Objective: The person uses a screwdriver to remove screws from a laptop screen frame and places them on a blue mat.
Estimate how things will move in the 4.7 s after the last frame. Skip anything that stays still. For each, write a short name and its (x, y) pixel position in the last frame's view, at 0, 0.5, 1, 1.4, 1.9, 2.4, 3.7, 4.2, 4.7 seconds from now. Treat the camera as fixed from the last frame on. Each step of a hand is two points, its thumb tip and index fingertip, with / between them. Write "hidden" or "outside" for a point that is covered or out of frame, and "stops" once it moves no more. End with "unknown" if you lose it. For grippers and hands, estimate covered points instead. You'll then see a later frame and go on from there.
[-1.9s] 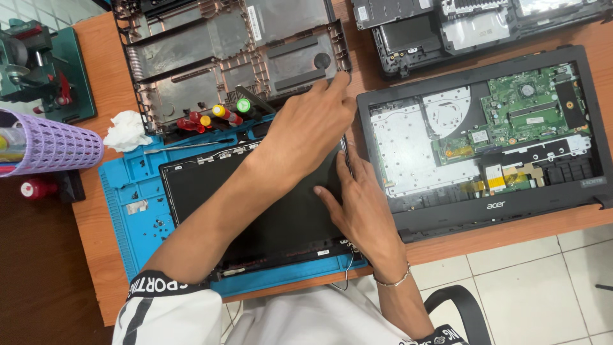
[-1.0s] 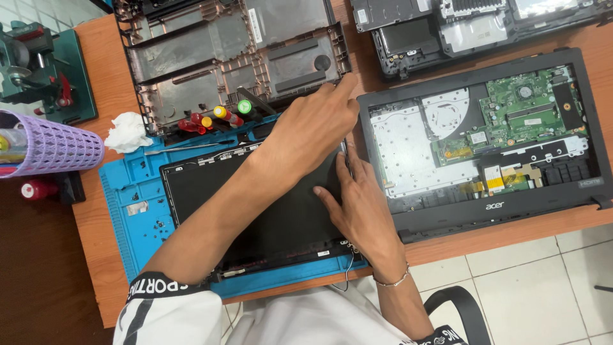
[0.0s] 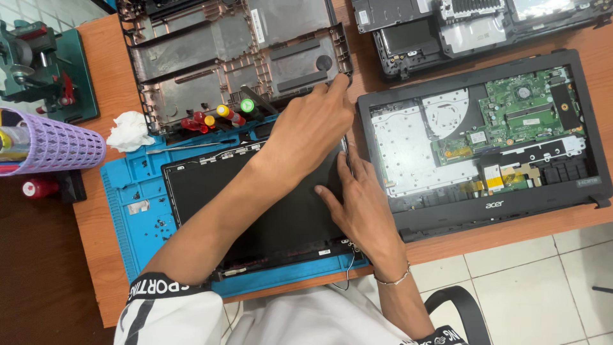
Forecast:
lime green screwdriver: hidden hidden (222, 177) (127, 255) (143, 276) (138, 264) (143, 275) stops
left hand: (329, 115)/(327, 109) (320, 116)/(328, 99) (222, 184)/(216, 173) (121, 261)/(121, 254) (140, 281)/(141, 271) (135, 271)/(133, 264) (142, 282)/(138, 272) (140, 282)/(139, 273) (145, 278)/(140, 271)
right hand: (318, 192)/(343, 154) (318, 190)/(341, 152) (286, 214)/(299, 168) (202, 259)/(195, 219) (183, 279)/(165, 247) (190, 260)/(183, 239) (187, 251)/(183, 244) (187, 254)/(184, 247) (197, 250)/(193, 244)

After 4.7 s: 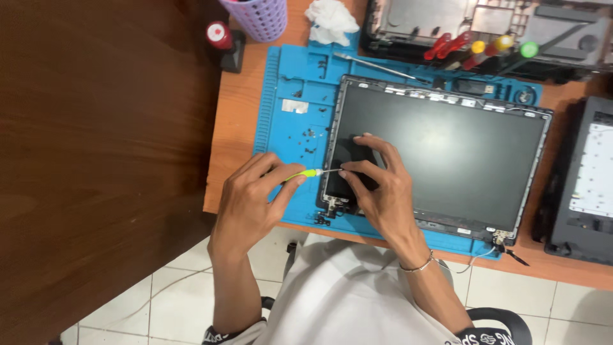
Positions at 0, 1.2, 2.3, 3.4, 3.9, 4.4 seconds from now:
left hand: (302, 179)/(300, 169) (575, 104)/(584, 101) (581, 100)/(594, 95) (589, 114)/(600, 106) (582, 115)/(594, 107) (574, 110)/(581, 108)
right hand: (344, 175)/(344, 167) (510, 174)/(555, 151) (507, 176)/(544, 150) (505, 178)/(540, 152) (504, 178)/(541, 152) (512, 184)/(554, 155)

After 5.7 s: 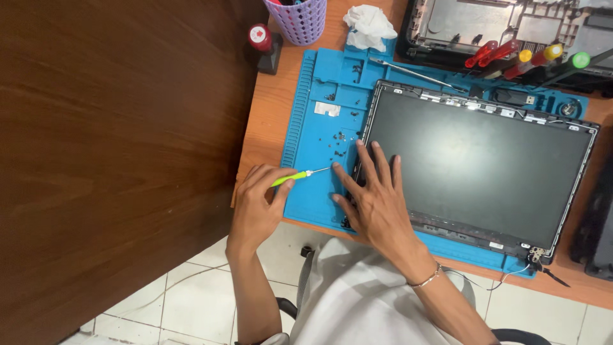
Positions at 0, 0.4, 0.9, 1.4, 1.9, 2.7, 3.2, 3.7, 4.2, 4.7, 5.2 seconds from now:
lime green screwdriver: (296, 176) (306, 167) (316, 169) (325, 180) (333, 185) (401, 173) (561, 152) hidden hidden hidden hidden
left hand: (292, 180)/(295, 172) (302, 171)/(301, 163) (311, 170)/(307, 167) (318, 177)/(315, 177) (323, 182)/(320, 182) (399, 177)/(397, 168) (571, 162)/(553, 150) outside outside/(609, 118) outside/(605, 117) outside
right hand: (336, 197)/(336, 165) (345, 190)/(345, 163) (359, 182)/(362, 157) (368, 179)/(368, 172) (374, 184)/(373, 175) (441, 192)/(458, 170) (555, 208)/(593, 185) (557, 196)/(599, 168) (550, 192)/(589, 166) (548, 194)/(587, 165) (545, 194)/(584, 165)

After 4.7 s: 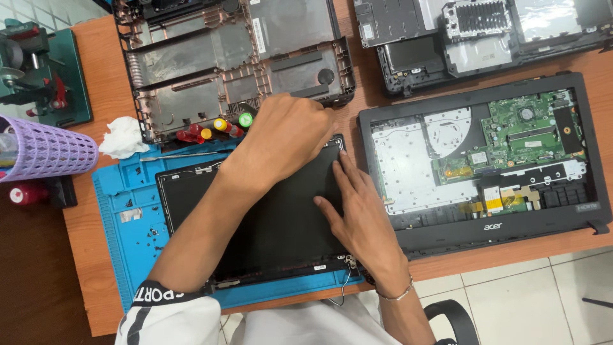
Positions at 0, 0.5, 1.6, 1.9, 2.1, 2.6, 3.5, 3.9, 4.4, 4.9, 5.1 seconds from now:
left hand: (324, 128)/(311, 129) (325, 126)/(321, 124) (332, 146)/(337, 133) (337, 138)/(339, 128) (331, 144)/(333, 135) (329, 139)/(330, 131) (336, 139)/(332, 126) (336, 144)/(336, 134) (338, 145)/(338, 133) (332, 141)/(332, 134) (339, 146)/(338, 138)
right hand: (318, 201)/(338, 162) (318, 202)/(337, 163) (324, 212)/(329, 162) (324, 212)/(328, 164) (324, 212)/(328, 165) (324, 213)/(329, 166) (324, 212)/(327, 172) (325, 211)/(326, 170) (325, 212)/(327, 169) (325, 214)/(329, 163) (325, 214)/(327, 169)

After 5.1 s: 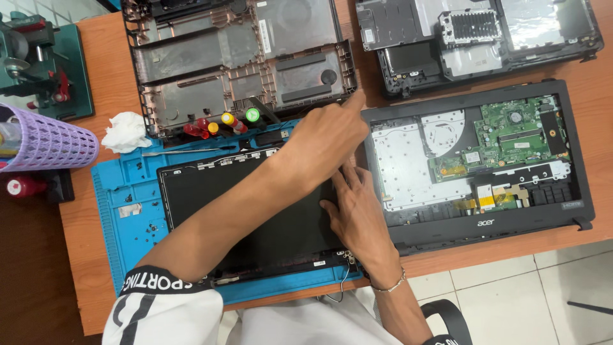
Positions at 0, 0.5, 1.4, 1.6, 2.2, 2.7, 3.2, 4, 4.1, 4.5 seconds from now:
lime green screwdriver: hidden hidden hidden hidden (250, 194) (119, 229) (128, 267) (119, 267) (120, 262) (118, 254)
laptop screen panel: (258, 209) (258, 209) (258, 209) (258, 209) (258, 209) (258, 209) (258, 209) (258, 209) (257, 202) (265, 197)
left hand: (340, 140)/(339, 133) (339, 137)/(338, 128) (286, 147)/(296, 138) (257, 155)/(272, 144) (244, 196)/(234, 190) (111, 251)/(130, 251) (123, 286)/(141, 283) (114, 278)/(109, 273) (114, 273)/(110, 267) (112, 265)/(109, 260)
right hand: (325, 207)/(328, 163) (325, 206)/(328, 163) (322, 210)/(332, 172) (321, 213)/(333, 178) (361, 239)/(354, 210) (344, 254)/(346, 219) (334, 248)/(332, 212) (172, 265)/(166, 247) (174, 266)/(167, 248) (180, 265)/(170, 249)

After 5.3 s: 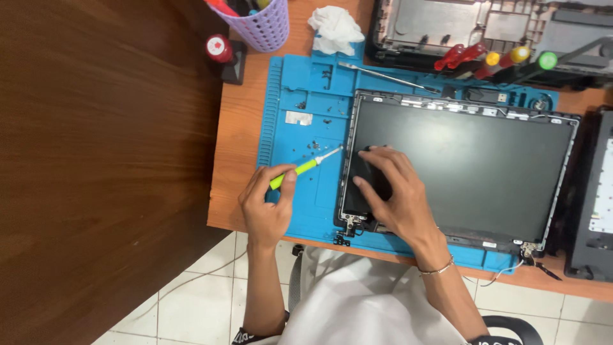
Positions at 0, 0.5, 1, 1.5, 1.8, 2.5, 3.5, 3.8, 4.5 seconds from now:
lime green screwdriver: (305, 167) (340, 194) (351, 198) (362, 204) (346, 187) (335, 169) (536, 242) (569, 254) (577, 259)
left hand: (293, 173)/(290, 167) (327, 194)/(324, 191) (336, 198)/(334, 193) (355, 209)/(352, 197) (339, 194)/(331, 193) (326, 181)/(332, 183) (525, 236)/(524, 230) (561, 251)/(552, 244) (573, 258)/(562, 249)
right hand: (358, 180)/(363, 155) (384, 187)/(386, 176) (398, 190)/(396, 179) (408, 199)/(409, 186) (445, 194)/(474, 162) (500, 213)/(571, 182) (516, 286)/(551, 270) (517, 284)/(539, 263) (520, 282)/(545, 258)

